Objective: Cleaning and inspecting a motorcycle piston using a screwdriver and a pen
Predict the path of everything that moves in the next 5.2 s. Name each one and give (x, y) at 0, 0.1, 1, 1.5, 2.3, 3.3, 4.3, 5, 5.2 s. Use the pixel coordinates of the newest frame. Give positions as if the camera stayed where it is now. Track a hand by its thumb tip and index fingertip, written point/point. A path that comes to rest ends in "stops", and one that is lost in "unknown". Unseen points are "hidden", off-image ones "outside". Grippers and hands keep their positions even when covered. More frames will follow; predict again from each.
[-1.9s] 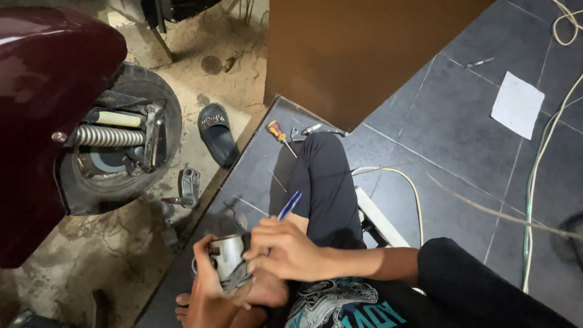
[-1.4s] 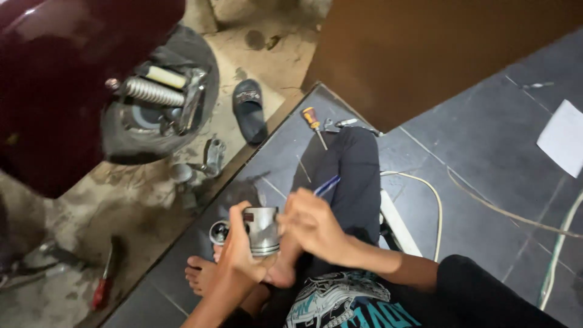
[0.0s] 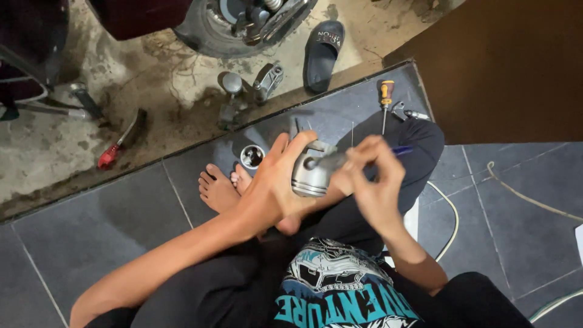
blue pen-like cleaning tool: (362, 158) (355, 170) (348, 172) (374, 144) (344, 175) (352, 160) (354, 172) (348, 171) (367, 141)
left hand: (326, 210)/(316, 140) (333, 219)/(316, 141) (332, 201)/(310, 144) (327, 212)/(311, 154) (327, 204)/(309, 145) (319, 198)/(302, 144) (324, 207)/(311, 138) (321, 205)/(305, 143) (324, 207)/(307, 148)
right hand: (344, 155)/(349, 159) (334, 166)/(340, 170) (335, 168)/(341, 171) (354, 144)/(359, 148) (326, 170)/(334, 173) (336, 160)/(339, 162) (342, 167)/(349, 173) (334, 165)/(342, 172) (347, 143)/(352, 150)

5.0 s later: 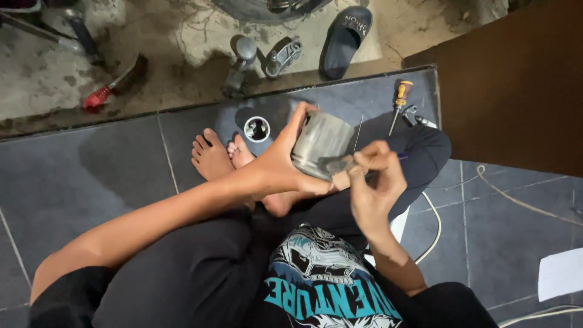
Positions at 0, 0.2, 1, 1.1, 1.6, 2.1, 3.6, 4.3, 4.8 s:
silver metal piston: (322, 146) (326, 146) (312, 140) (312, 142) (317, 146) (315, 148) (314, 139) stops
blue pen-like cleaning tool: (365, 161) (392, 134) (358, 156) (364, 148) (387, 134) (363, 159) (375, 129) (373, 126) (372, 139)
left hand: (333, 190)/(327, 123) (335, 193)/(328, 128) (327, 185)/(314, 121) (331, 186)/(315, 123) (332, 185)/(319, 117) (322, 186)/(318, 120) (322, 175)/(313, 120) (321, 168)/(312, 122) (318, 168)/(319, 119)
right hand: (353, 152)/(359, 161) (371, 131)/(374, 140) (351, 146)/(357, 154) (353, 144)/(360, 151) (368, 133)/(370, 140) (349, 152)/(353, 157) (361, 125)/(366, 149) (349, 123)/(350, 141) (353, 132)/(356, 150)

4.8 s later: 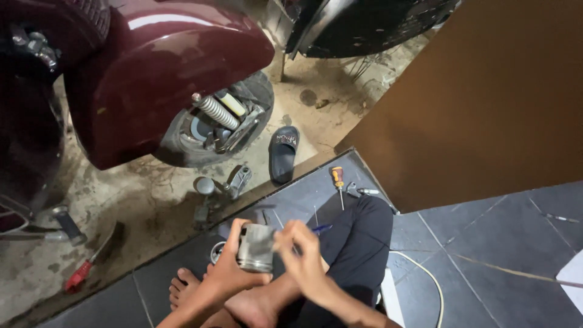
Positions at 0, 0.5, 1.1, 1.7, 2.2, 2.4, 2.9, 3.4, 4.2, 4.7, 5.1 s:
silver metal piston: (256, 248) (270, 247) (261, 254) (255, 257) (256, 250) (258, 250) (256, 244) (255, 244) (250, 252) (252, 256) (256, 256)
blue pen-like cleaning tool: (293, 236) (309, 249) (301, 259) (302, 246) (294, 250) (301, 239) (297, 239) (298, 215) (297, 227) (289, 254) (289, 252)
left hand: (269, 274)/(257, 232) (281, 273)/(272, 231) (275, 286)/(260, 238) (269, 286)/(253, 230) (274, 282)/(254, 228) (276, 276)/(257, 229) (278, 273)/(255, 225) (278, 271)/(249, 223) (277, 278)/(248, 227) (277, 280)/(251, 234) (277, 281)/(254, 238)
right hand: (275, 236)/(285, 249) (290, 247)/(296, 256) (287, 254)/(293, 267) (281, 248)/(291, 258) (278, 250)/(286, 259) (282, 241)/(288, 246) (282, 236)/(287, 246) (286, 216)/(291, 225) (290, 225)/(295, 234) (279, 248)/(285, 254) (279, 246)/(283, 255)

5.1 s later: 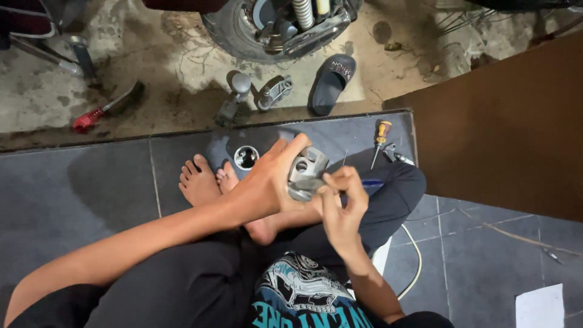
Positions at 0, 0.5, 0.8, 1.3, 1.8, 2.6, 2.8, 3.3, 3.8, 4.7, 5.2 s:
silver metal piston: (307, 173) (310, 177) (305, 174) (301, 177) (298, 176) (306, 182) (311, 177) (304, 180) (304, 177) (299, 183) (299, 181)
blue pen-like cleaning tool: (337, 183) (359, 165) (353, 171) (339, 182) (344, 169) (351, 176) (351, 174) (340, 182) (345, 181) (334, 194) (354, 169)
left hand: (321, 205)/(311, 154) (323, 209)/(311, 158) (320, 210)/(308, 157) (314, 210)/(302, 158) (309, 214)/(300, 155) (320, 213)/(307, 159) (326, 213)/(311, 158) (318, 212)/(308, 159) (315, 210)/(304, 158) (310, 210)/(299, 163) (299, 213)/(300, 164)
right hand: (328, 173)/(329, 183) (346, 160)/(345, 169) (338, 167)/(337, 178) (325, 173)/(327, 186) (332, 166)/(334, 177) (339, 171)/(341, 179) (341, 168)/(340, 179) (325, 175)/(330, 179) (335, 177)/(333, 180) (323, 182)/(326, 198) (338, 165)/(341, 178)

